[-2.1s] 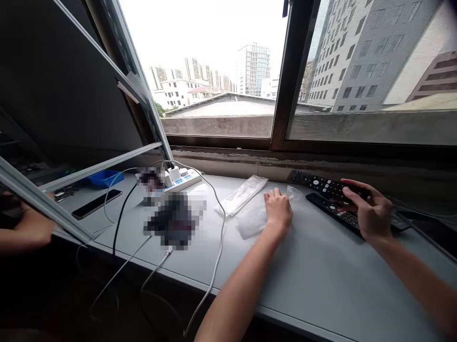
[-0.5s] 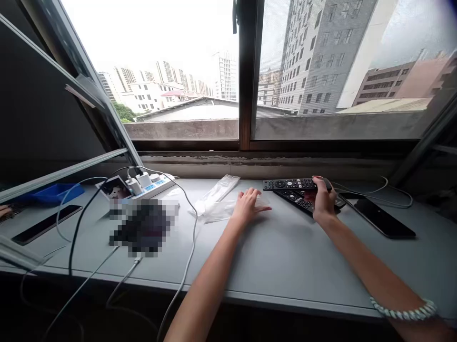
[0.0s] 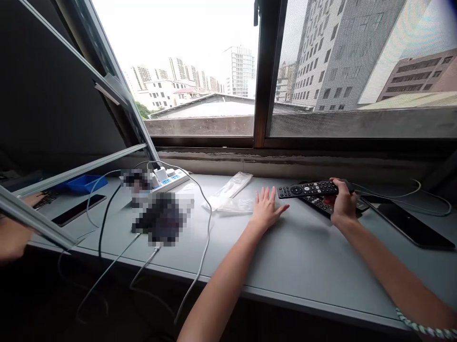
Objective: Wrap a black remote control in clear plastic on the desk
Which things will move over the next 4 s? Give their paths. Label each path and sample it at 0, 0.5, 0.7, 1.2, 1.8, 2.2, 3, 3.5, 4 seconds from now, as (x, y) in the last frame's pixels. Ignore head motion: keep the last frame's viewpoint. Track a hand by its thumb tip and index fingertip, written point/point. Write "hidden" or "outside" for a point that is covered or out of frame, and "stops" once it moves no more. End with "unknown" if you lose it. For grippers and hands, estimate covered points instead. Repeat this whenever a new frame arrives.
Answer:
black remote control: (314, 189) (315, 199) (319, 203) (313, 191) (310, 177) (303, 179) (314, 175) (327, 180) (324, 188)
clear plastic sleeve: (244, 204) (245, 214) (247, 214) (251, 204) (248, 204) (250, 201) (248, 196) (249, 198) (256, 201)
left hand: (288, 206)/(276, 189) (271, 205)/(269, 193) (274, 203)/(267, 195) (283, 197)/(282, 201) (274, 195)/(272, 198) (277, 187)/(272, 190) (270, 189)/(272, 194) (278, 188)/(277, 191) (281, 189)/(277, 195)
right hand: (334, 180)/(330, 182) (335, 182)/(330, 185) (338, 181)/(333, 185) (338, 182)/(331, 182) (313, 184)/(320, 182) (312, 190)/(305, 192) (323, 179)/(327, 173) (343, 175)/(347, 176) (333, 182)/(337, 183)

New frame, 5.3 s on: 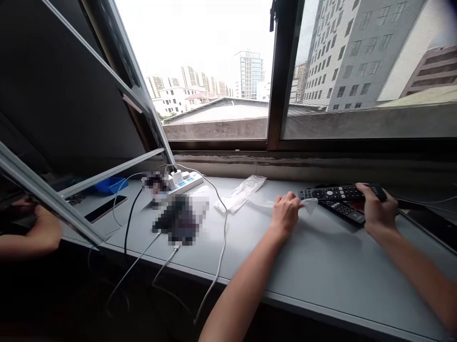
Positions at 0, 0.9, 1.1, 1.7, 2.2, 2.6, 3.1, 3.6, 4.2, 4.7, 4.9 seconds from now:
black remote control: (341, 193) (339, 176) (333, 174) (341, 176) (343, 190) (342, 194) (321, 202) (300, 206) (298, 205) (303, 204) (314, 192)
clear plastic sleeve: (276, 202) (275, 207) (271, 208) (266, 198) (266, 194) (267, 199) (266, 205) (264, 202) (265, 202) (276, 204) (291, 197)
left hand: (304, 205)/(300, 207) (297, 210)/(305, 203) (301, 209)/(302, 209) (288, 195)/(292, 200) (303, 198)/(298, 188) (307, 209)/(300, 203) (308, 211)/(301, 204) (304, 208)/(302, 203) (301, 210)/(301, 204) (315, 212)/(310, 192) (308, 203)/(299, 190)
right hand: (356, 184)/(358, 187) (346, 190)/(336, 185) (353, 195)/(330, 191) (364, 177)/(365, 174) (374, 181)/(371, 182) (362, 180)/(360, 181) (334, 190)/(329, 192) (316, 201)/(311, 201) (314, 203)/(312, 205) (320, 195)/(311, 191) (353, 179)/(333, 183)

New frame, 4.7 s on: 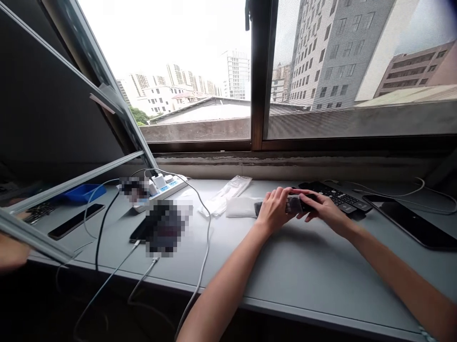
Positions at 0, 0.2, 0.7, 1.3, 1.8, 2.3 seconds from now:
black remote control: (286, 204) (295, 193) (286, 197) (269, 209) (263, 208) (257, 205)
clear plastic sleeve: (260, 206) (274, 198) (278, 199) (275, 209) (269, 207) (261, 206)
left hand: (297, 211)/(292, 193) (290, 203)/(282, 191) (293, 205)/(286, 191) (298, 220)/(295, 204) (293, 211)/(292, 207) (283, 206)/(288, 203)
right hand: (300, 196)/(292, 192) (330, 179)/(312, 183) (312, 197)/(306, 187) (300, 212)/(295, 199) (306, 198)/(301, 192) (310, 197)/(304, 197)

